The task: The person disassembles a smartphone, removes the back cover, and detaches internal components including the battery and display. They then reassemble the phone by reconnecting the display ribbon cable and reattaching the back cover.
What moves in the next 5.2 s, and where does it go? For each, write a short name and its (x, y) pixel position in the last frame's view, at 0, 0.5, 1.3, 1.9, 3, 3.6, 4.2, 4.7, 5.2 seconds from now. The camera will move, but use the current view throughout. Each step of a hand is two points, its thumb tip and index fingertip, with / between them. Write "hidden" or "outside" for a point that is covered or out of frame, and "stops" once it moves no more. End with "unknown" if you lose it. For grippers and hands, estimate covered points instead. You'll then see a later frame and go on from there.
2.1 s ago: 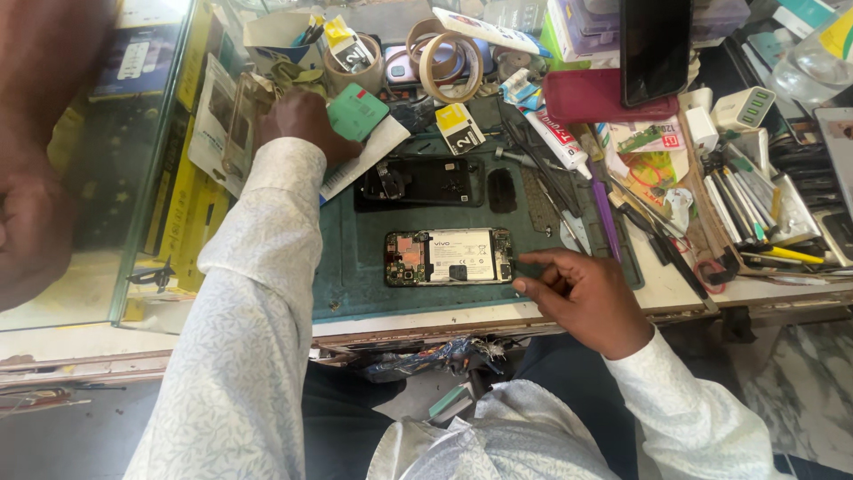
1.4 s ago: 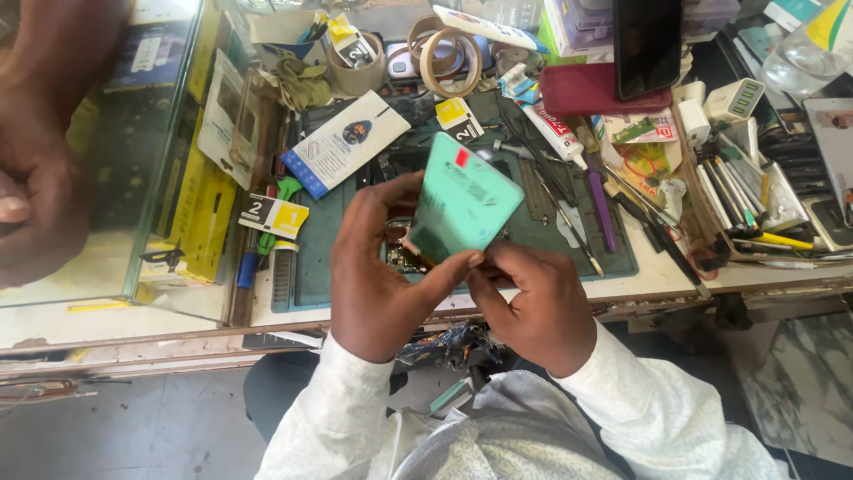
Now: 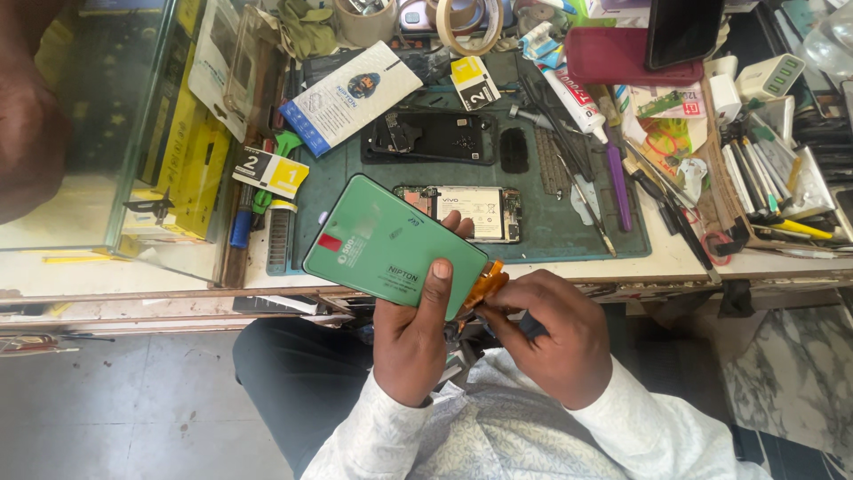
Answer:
green-backed replacement phone display: (397, 248) (400, 239) (377, 227) (432, 242) (442, 238) (452, 239) (455, 246) (464, 252) (463, 253)
left hand: (439, 267)/(433, 215) (446, 262)/(454, 218) (428, 249)/(434, 203) (470, 258)/(496, 222) (471, 254)/(494, 222) (499, 306)/(500, 277) (500, 313)/(502, 284) (497, 320)/(502, 287) (494, 318)/(500, 284)
right hand: (484, 313)/(496, 298) (489, 318)/(491, 301) (506, 339)/(498, 326) (510, 320)/(498, 314) (508, 310)/(499, 311) (522, 305)/(509, 305) (521, 310)/(504, 311) (529, 305)/(513, 321) (527, 308)/(518, 319)

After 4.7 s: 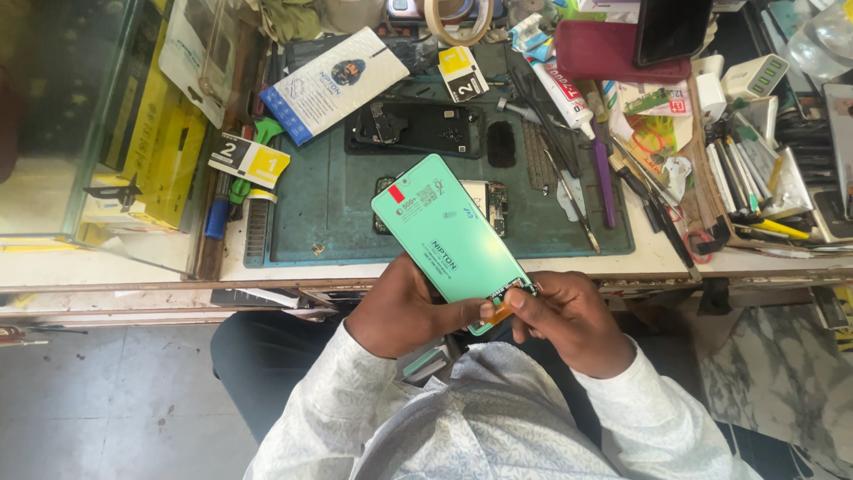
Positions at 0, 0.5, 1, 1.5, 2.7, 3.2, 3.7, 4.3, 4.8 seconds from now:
green-backed replacement phone display: (453, 243) (452, 243) (462, 248) (499, 293) (498, 277) (491, 268) (491, 268) (574, 287) (645, 267)
left hand: (486, 313)/(491, 279) (483, 310)/(489, 276) (491, 313)/(494, 281) (504, 360)/(517, 332) (493, 308)/(504, 286) (488, 300)/(494, 276) (491, 301)/(496, 277) (556, 319)/(562, 298) (453, 237)/(425, 173)
right hand: (518, 297)/(501, 314) (516, 300)/(506, 311) (529, 326)/(523, 319) (562, 309)/(547, 287) (554, 306)/(541, 294) (555, 336)/(536, 308) (547, 337)/(537, 306) (617, 352)/(552, 285) (684, 348)/(591, 263)

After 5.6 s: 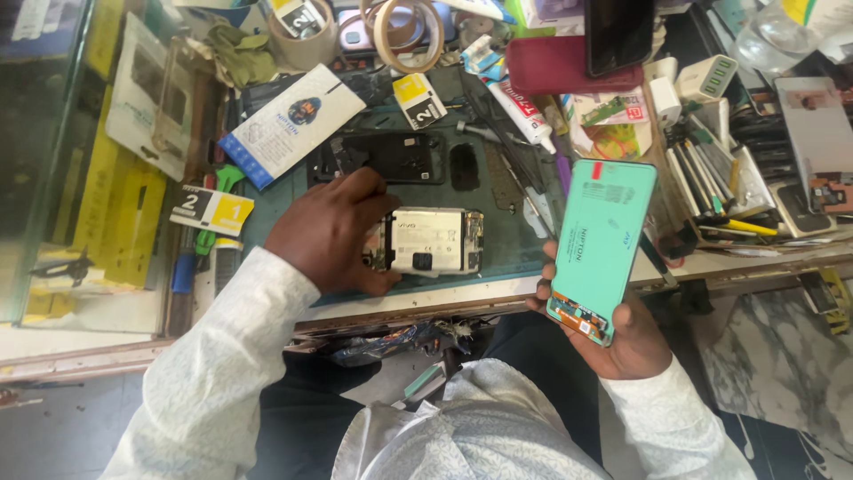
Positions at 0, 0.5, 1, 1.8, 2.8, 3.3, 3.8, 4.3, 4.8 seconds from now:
green-backed replacement phone display: (601, 249) (540, 341) (525, 409) (607, 414) (506, 299) (486, 301) (477, 302) (468, 317) (459, 321)
opened Vivo phone body with exposed battery: (420, 241) (440, 393) (450, 419) (456, 352) (456, 338) (456, 330) stops
left hand: (389, 280)/(395, 202) (369, 419)/(429, 332) (407, 432)/(439, 336) (495, 353)/(424, 285) (471, 350)/(435, 233) (481, 340)/(428, 233) (484, 346)/(424, 231) (489, 344)/(428, 234) (486, 355)/(436, 243)
right hand: (629, 315)/(555, 245) (599, 399)/(507, 338) (593, 471)/(501, 395) outside/(552, 372) (527, 410)/(504, 302) (509, 400)/(488, 304) (496, 396)/(481, 306) (494, 392)/(468, 314) (487, 408)/(463, 311)

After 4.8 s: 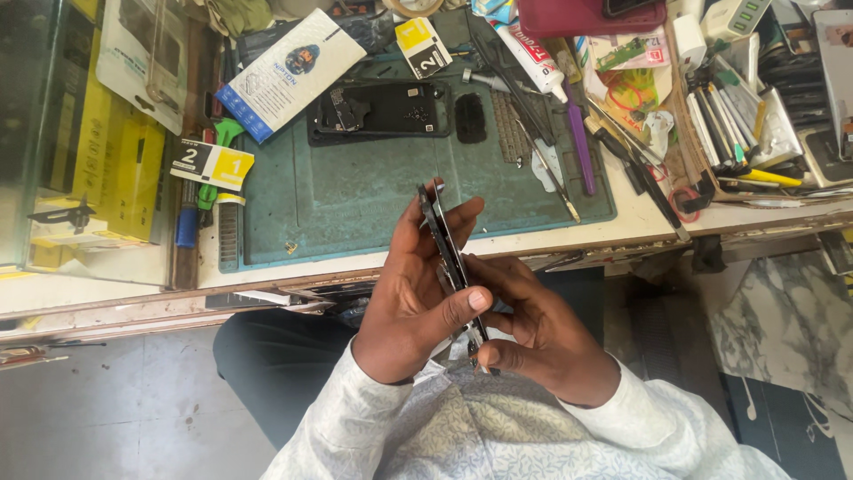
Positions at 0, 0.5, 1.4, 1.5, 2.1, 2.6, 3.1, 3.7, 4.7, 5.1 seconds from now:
green-backed replacement phone display: (458, 267) (452, 269) (428, 260) (428, 261) (424, 257) (420, 255) (416, 256) (415, 256) (514, 284) (568, 301)
opened Vivo phone body with exposed battery: (453, 275) (448, 271) (425, 264) (426, 265) (421, 263) (417, 260) (414, 263) (413, 262) (506, 299) (545, 331)
left hand: (483, 299)/(435, 186) (480, 299)/(430, 185) (429, 248)/(375, 175) (427, 248)/(374, 174) (409, 236)/(369, 186) (395, 233)/(370, 188) (375, 230)/(373, 192) (398, 239)/(359, 186) (535, 331)/(451, 226) (524, 319)/(534, 274)
right hand: (485, 354)/(466, 260) (477, 366)/(458, 263) (467, 352)/(464, 277) (466, 361)/(464, 279) (491, 325)/(480, 279) (498, 316)/(486, 268) (490, 310)/(489, 259) (499, 300)/(486, 264) (524, 317)/(526, 276) (597, 327)/(584, 302)

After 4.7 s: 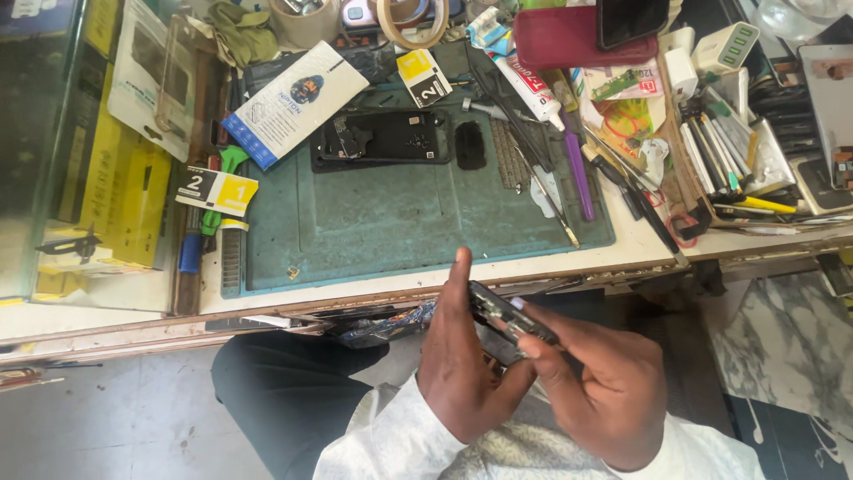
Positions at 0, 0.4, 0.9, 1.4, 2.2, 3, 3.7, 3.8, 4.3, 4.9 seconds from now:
green-backed replacement phone display: (514, 309) (567, 326) (554, 341) (536, 358) (531, 368) hidden hidden hidden hidden hidden
opened Vivo phone body with exposed battery: (507, 324) (545, 356) (554, 351) (536, 370) (532, 379) (507, 336) (451, 282) (444, 289) (430, 288) (426, 279)
left hand: (535, 356)/(453, 253) (524, 344)/(533, 300) (513, 382)/(521, 347) (479, 380)/(503, 349) (489, 384)/(482, 361) (468, 354)/(479, 331) (440, 319)/(435, 292) (438, 326)/(438, 290) (437, 319)/(435, 286) (444, 308)/(431, 276)
right hand: (524, 342)/(525, 302) (596, 352)/(583, 326) (639, 334)/(619, 312) (572, 391)/(564, 357) (606, 387)/(599, 363) (567, 281)/(527, 266) (480, 307)/(461, 281) (478, 311)/(457, 284) (500, 345)/(475, 305) (505, 333)/(496, 312)

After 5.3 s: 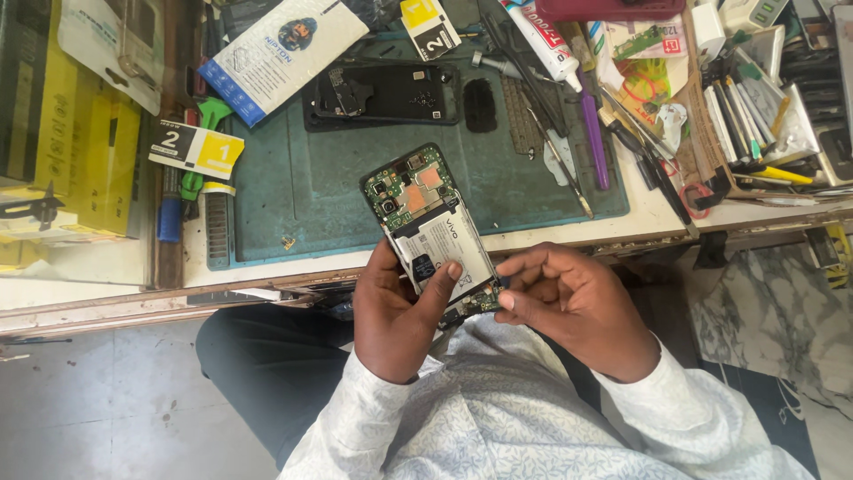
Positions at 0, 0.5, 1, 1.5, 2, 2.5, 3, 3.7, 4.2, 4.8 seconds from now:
opened Vivo phone body with exposed battery: (432, 236) (434, 238) (436, 239) (436, 240) (434, 240) (434, 238) (434, 237) (447, 243) stops
left hand: (455, 268)/(440, 233) (454, 267)/(439, 233) (456, 266)/(441, 234) (455, 267)/(441, 235) (455, 266)/(442, 237) (455, 265)/(442, 236) (457, 264)/(442, 233) (465, 268)/(452, 238) stops
right hand: (508, 303)/(502, 278) (515, 301)/(509, 274) (508, 316)/(514, 280) (518, 303)/(516, 282) (509, 308)/(504, 290) (497, 319)/(502, 294) (491, 326)/(500, 291) (502, 328)/(503, 301) (509, 334)/(511, 306) (512, 325)/(501, 303)

